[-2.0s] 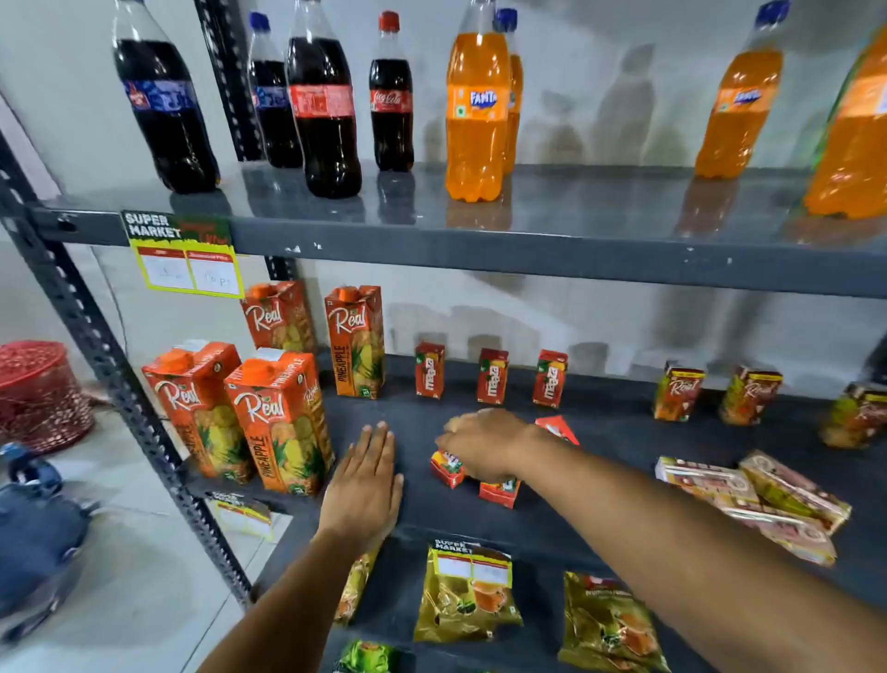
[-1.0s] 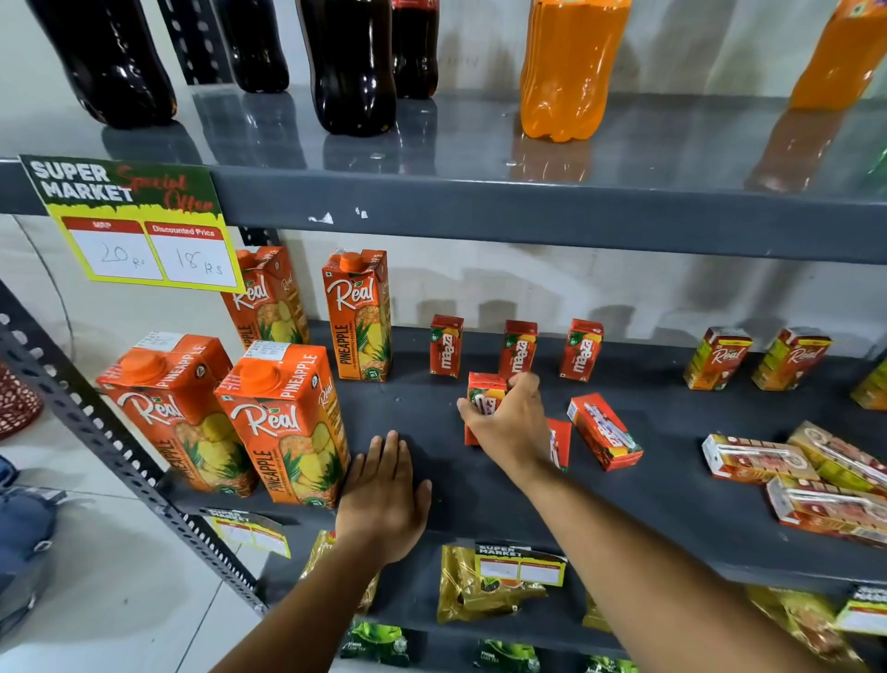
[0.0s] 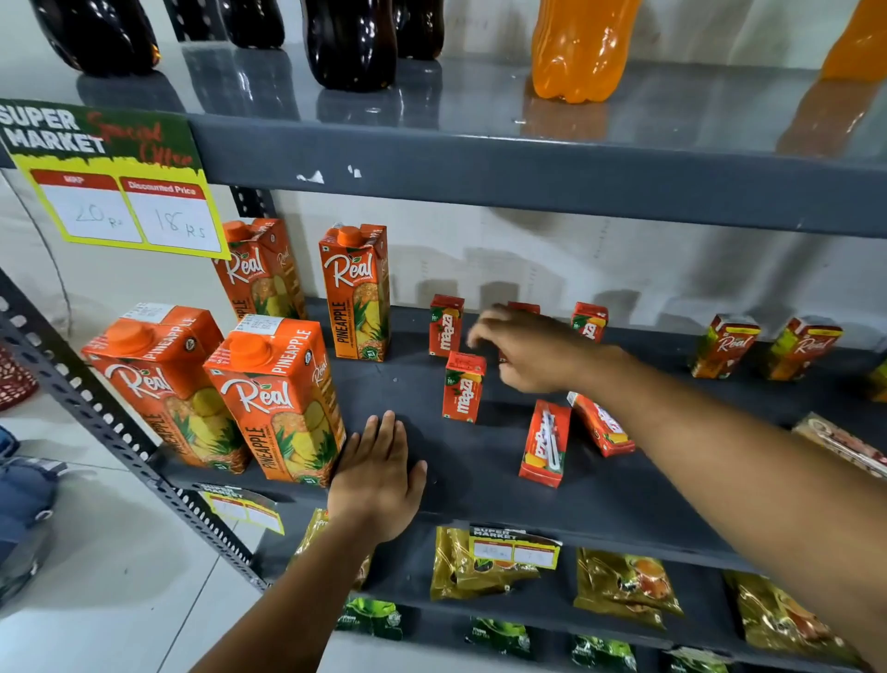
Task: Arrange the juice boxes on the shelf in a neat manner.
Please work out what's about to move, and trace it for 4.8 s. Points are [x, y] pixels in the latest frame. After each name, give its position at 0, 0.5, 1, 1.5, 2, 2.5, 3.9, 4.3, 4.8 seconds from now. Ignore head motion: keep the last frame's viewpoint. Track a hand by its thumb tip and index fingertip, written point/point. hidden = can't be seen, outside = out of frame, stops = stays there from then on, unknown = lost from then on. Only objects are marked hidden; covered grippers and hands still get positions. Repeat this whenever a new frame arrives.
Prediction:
small red Maaza juice box: [545, 443] [528, 403] [535, 395] [534, 408] [535, 397] stops
small red Maaza juice box: [603, 425] [603, 425] [603, 425] [603, 425] [605, 418] [605, 395] stops
small orange Real juice box: [845, 444] [845, 444] [845, 444] [845, 444] [845, 444] [845, 444] [845, 444] [844, 451] outside
left hand: [419, 460]/[395, 413] [421, 458]/[396, 414] [419, 459]/[394, 416] [420, 459]/[395, 414] [419, 459]/[395, 415] [421, 458]/[395, 417] [626, 510]/[601, 444] [708, 502]/[675, 448] [719, 501]/[675, 447]
right hand: [511, 370]/[470, 348] [531, 407]/[539, 386] [501, 390]/[572, 371] [551, 387]/[527, 374] [590, 418]/[613, 390] [642, 407]/[622, 373] [818, 414]/[820, 374] [870, 480]/[866, 460] outside

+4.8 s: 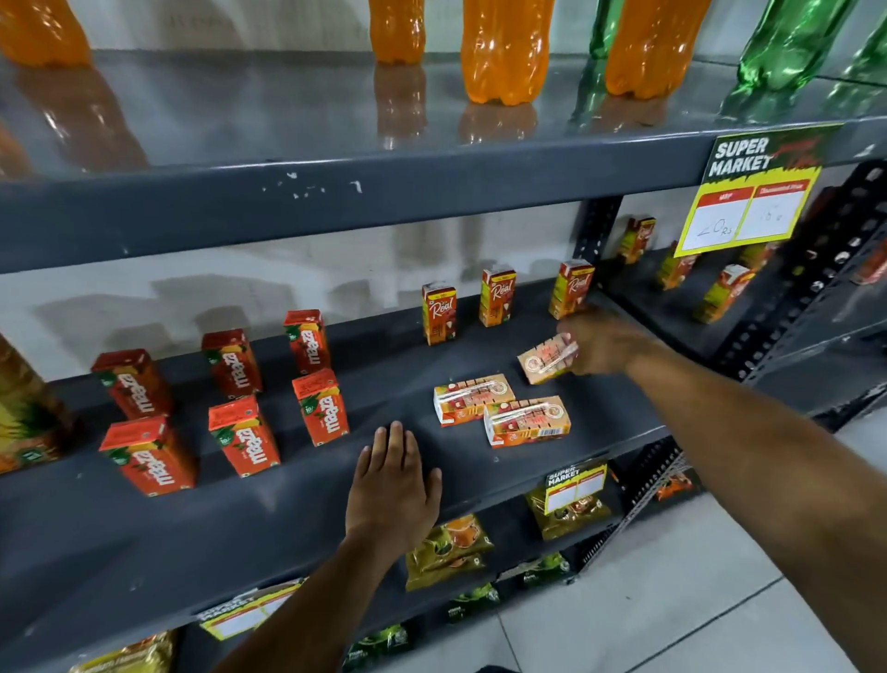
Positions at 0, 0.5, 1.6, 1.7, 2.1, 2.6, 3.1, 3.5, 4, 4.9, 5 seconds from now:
small orange Real juice box: [549, 358] [581, 343] [652, 330] stops
small orange Real juice box: [473, 398] [473, 398] [473, 398] [478, 399] [479, 397] [464, 355] [496, 366] [491, 366] stops
small orange Real juice box: [527, 420] [527, 420] [527, 420] [527, 420] [527, 420] [527, 420] [527, 420] [527, 420] [527, 420] [545, 354] [538, 352]
right hand: [570, 370]/[565, 354] [598, 321]/[563, 314] [508, 388]/[489, 362] [500, 399]/[481, 381] [491, 399]/[468, 371] [459, 377]/[473, 345] [467, 365]/[507, 322] [491, 368]/[479, 342] [510, 346]/[461, 323] [523, 366]/[560, 340] [514, 364]/[556, 341]

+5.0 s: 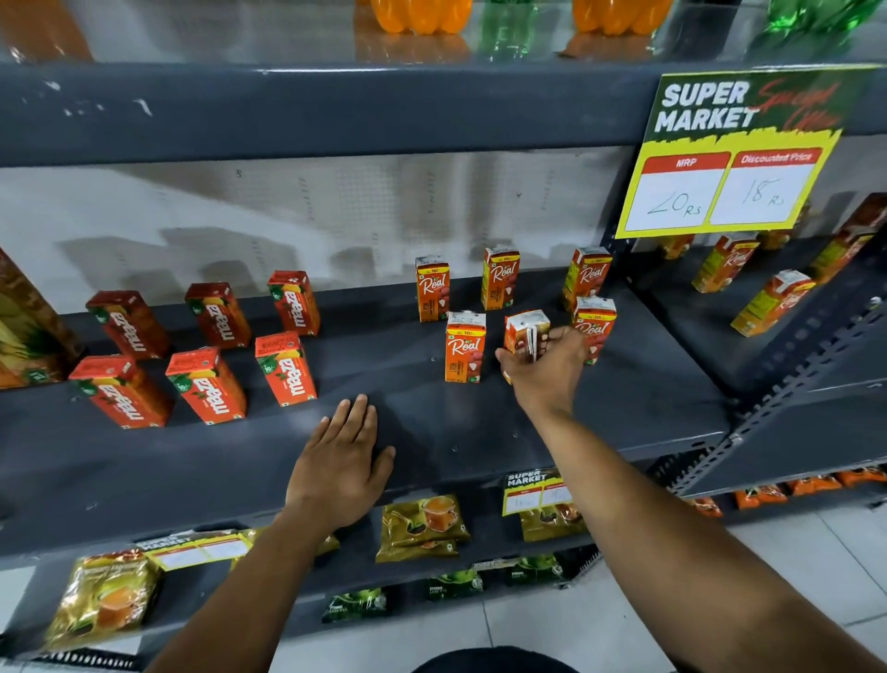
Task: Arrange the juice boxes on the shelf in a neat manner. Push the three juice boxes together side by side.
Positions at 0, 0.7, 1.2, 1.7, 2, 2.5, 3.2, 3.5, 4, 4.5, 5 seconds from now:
small orange Real juice box: [593, 326] [593, 326] [593, 326] [594, 329] [585, 335] [571, 336] [624, 365] [637, 386] [636, 390] [630, 390] [626, 389]
small orange Real juice box: [464, 348] [464, 348] [464, 348] [464, 348] [476, 349] [488, 342] [527, 372] [540, 395] stops
small orange Real juice box: [525, 343] [522, 351] [525, 343] [525, 343] [525, 343] [525, 340] [569, 371] [583, 393] stops
left hand: [389, 446]/[370, 400] [389, 446]/[369, 401] [390, 446]/[368, 400] [478, 391]/[447, 336] [492, 386]/[476, 347] [508, 382]/[495, 341] [553, 410]/[532, 370] [568, 432]/[539, 393] [571, 437]/[534, 396] [577, 437]/[530, 393] [584, 438]/[533, 396]
right hand: [494, 352]/[545, 333] [524, 345]/[515, 323] [582, 313]/[540, 256] [590, 372]/[594, 328] [577, 368]/[570, 343] [548, 383]/[549, 347] [583, 414]/[578, 370] [598, 432]/[592, 392] stops

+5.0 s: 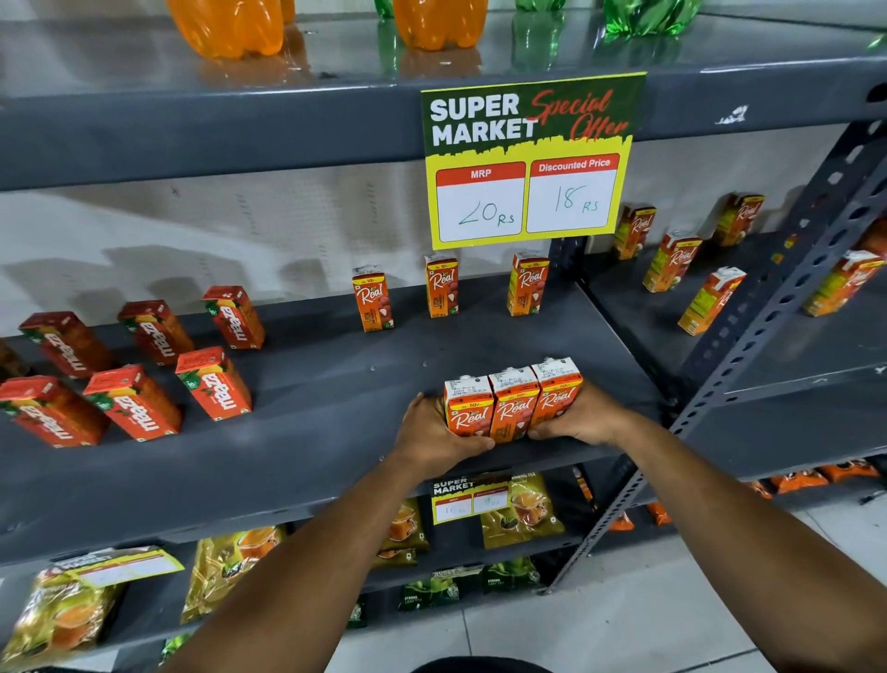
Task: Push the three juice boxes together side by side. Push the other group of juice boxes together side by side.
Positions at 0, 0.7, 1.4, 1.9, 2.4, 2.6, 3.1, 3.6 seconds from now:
small red Maaza juice box: [51, 411] [51, 411] [51, 411] [51, 411] [58, 409] [74, 407] [93, 409] [71, 470]
small red Maaza juice box: [133, 402] [133, 402] [133, 402] [133, 402] [133, 402] [133, 402] [127, 401] [103, 463]
small red Maaza juice box: [213, 383] [213, 383] [213, 383] [213, 383] [224, 379] [199, 384] [171, 391] [150, 452]
left hand: [504, 444]/[466, 402] [501, 451]/[469, 408] [464, 467]/[409, 385] [65, 482]/outside [91, 445]/[71, 406] [106, 437]/[82, 405] [119, 441]/[109, 398] [89, 514]/[87, 461]
right hand: [532, 441]/[525, 404] [533, 449]/[523, 413] [580, 441]/[610, 372] [326, 522]/[317, 487] [205, 427]/[227, 359] [183, 428]/[193, 388] [153, 444]/[152, 401] [119, 505]/[130, 450]

